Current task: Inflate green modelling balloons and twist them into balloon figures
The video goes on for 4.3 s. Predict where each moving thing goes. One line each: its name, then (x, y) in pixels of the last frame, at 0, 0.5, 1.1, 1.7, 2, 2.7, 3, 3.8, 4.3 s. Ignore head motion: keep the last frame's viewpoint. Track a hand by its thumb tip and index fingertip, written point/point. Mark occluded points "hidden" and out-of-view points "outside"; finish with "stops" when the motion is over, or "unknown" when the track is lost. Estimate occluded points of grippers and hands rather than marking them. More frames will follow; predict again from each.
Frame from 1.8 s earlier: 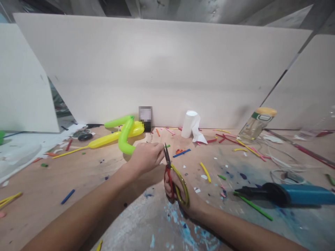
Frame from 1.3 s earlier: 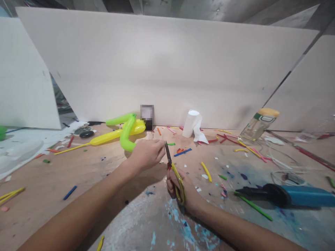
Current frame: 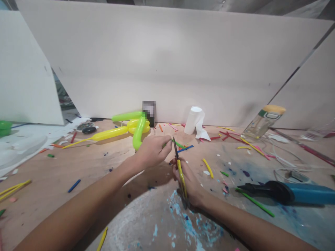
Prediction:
light green modelling balloon: (140, 126) (151, 129) stops

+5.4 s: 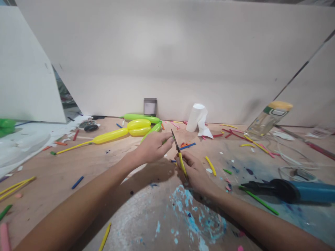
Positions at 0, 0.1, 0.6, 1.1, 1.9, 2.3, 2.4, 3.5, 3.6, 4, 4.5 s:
light green modelling balloon: (157, 127) (156, 127) (157, 125) (167, 129) (175, 131) (177, 132) (177, 132) (147, 122) (145, 121) (121, 119) (119, 121)
red and yellow handled scissors: (180, 155) (180, 155) (183, 154) (185, 150) (190, 148) (190, 148) (190, 148) (190, 150) (189, 152) (186, 157) (184, 160)
left hand: (173, 140)/(166, 149) (172, 140)/(165, 148) (171, 136)/(166, 148) (172, 138)/(164, 151) (175, 143)/(163, 159) (173, 146)/(163, 158) (172, 146)/(162, 158) (167, 129)/(163, 143) (166, 128)/(161, 140) (164, 135)/(160, 138) (165, 139)/(160, 141)
right hand: (175, 160)/(176, 163) (176, 160)/(177, 163) (183, 158)/(177, 161) (186, 159)/(188, 158) (191, 158)/(189, 149) (191, 156)/(188, 149) (192, 156)/(188, 150) (185, 158)/(185, 159) (189, 159)/(186, 168) (189, 158)/(182, 176) (185, 155)/(182, 175)

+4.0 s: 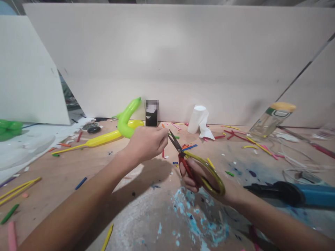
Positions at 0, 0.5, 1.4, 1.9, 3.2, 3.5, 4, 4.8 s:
light green modelling balloon: (124, 121) (122, 123) (123, 124) (124, 122) (138, 119) (151, 115) (168, 131) (164, 139)
red and yellow handled scissors: (187, 159) (186, 161) (185, 159) (185, 165) (186, 152) (192, 162) (197, 166) (197, 166)
left hand: (166, 137)/(161, 140) (166, 141)/(161, 143) (165, 139)/(160, 142) (165, 138)/(160, 141) (167, 137)/(162, 143) (169, 136)/(163, 146) (135, 94)/(133, 99) (125, 110)/(122, 111)
right hand: (191, 160)/(183, 177) (186, 156)/(184, 176) (184, 157)/(186, 173) (186, 160)/(180, 179) (182, 159)/(187, 166) (194, 162)/(196, 162) (176, 145)/(174, 136) (187, 154)/(185, 144)

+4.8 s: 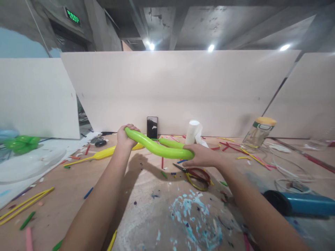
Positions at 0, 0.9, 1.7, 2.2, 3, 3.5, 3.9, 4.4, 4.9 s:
light green modelling balloon: (162, 151) (161, 144) (160, 147) (160, 148) (155, 153) (156, 156) (183, 149) (173, 157) (181, 145)
left hand: (130, 126)/(127, 128) (128, 130)/(124, 132) (128, 131)/(124, 132) (127, 132)/(124, 134) (126, 131)/(123, 130) (126, 127)/(123, 127) (130, 127)/(124, 130) (158, 134)/(162, 134) (176, 159)/(177, 163)
right hand: (182, 164)/(181, 155) (189, 148)/(183, 140) (186, 151)/(181, 141) (185, 152)/(179, 144) (182, 155)/(174, 146) (183, 154)/(174, 145) (181, 151)/(175, 151) (180, 149)/(177, 151) (186, 141)/(184, 143)

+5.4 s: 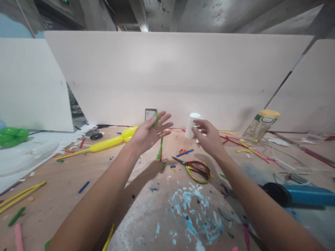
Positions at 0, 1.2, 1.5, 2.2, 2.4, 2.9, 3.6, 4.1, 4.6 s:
light green modelling balloon: (159, 139) (170, 139) (168, 144) (168, 152) (169, 153) (167, 149) (177, 157) (176, 160) (174, 161)
blue and black balloon pump: (292, 195) (292, 195) (292, 195) (308, 218) (319, 227) hidden hidden (235, 248) (225, 249)
left hand: (159, 117)/(166, 114) (178, 136)/(180, 133) (177, 134)/(178, 134) (179, 131)/(177, 129) (181, 132)/(178, 130) (178, 150)/(174, 151) (189, 132)/(189, 138) (187, 135)/(188, 142) (185, 138)/(187, 143)
right hand: (193, 129)/(194, 123) (178, 140)/(179, 143) (180, 140)/(180, 143) (265, 201)/(252, 184) (268, 198)/(260, 193) (195, 169)/(197, 178) (193, 177)/(188, 171) (196, 175)/(192, 170) (195, 175)/(191, 169)

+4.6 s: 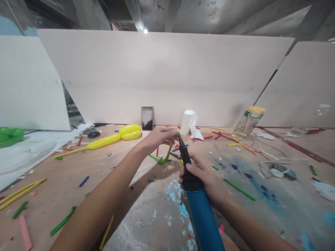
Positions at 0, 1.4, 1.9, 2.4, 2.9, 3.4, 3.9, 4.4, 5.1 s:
light green modelling balloon: (169, 153) (169, 153) (169, 153) (169, 154) (169, 153) (168, 154) (168, 154) (168, 153) (169, 110)
blue and black balloon pump: (197, 201) (196, 203) (195, 203) (195, 204) (195, 204) (196, 206) hidden hidden (163, 161)
left hand: (178, 132)/(180, 137) (178, 133)/(180, 139) (178, 133)/(180, 139) (178, 133)/(180, 139) (178, 133)/(180, 139) (178, 133)/(180, 139) (179, 134)/(180, 141) (180, 135)/(182, 141) (171, 109)/(174, 115)
right hand: (186, 164)/(183, 159) (185, 164)/(181, 160) (185, 164)/(181, 159) (185, 164)/(181, 160) (185, 164)/(181, 159) (186, 165)/(182, 162) (188, 165)/(181, 160) (186, 165)/(182, 162) (179, 111)/(162, 112)

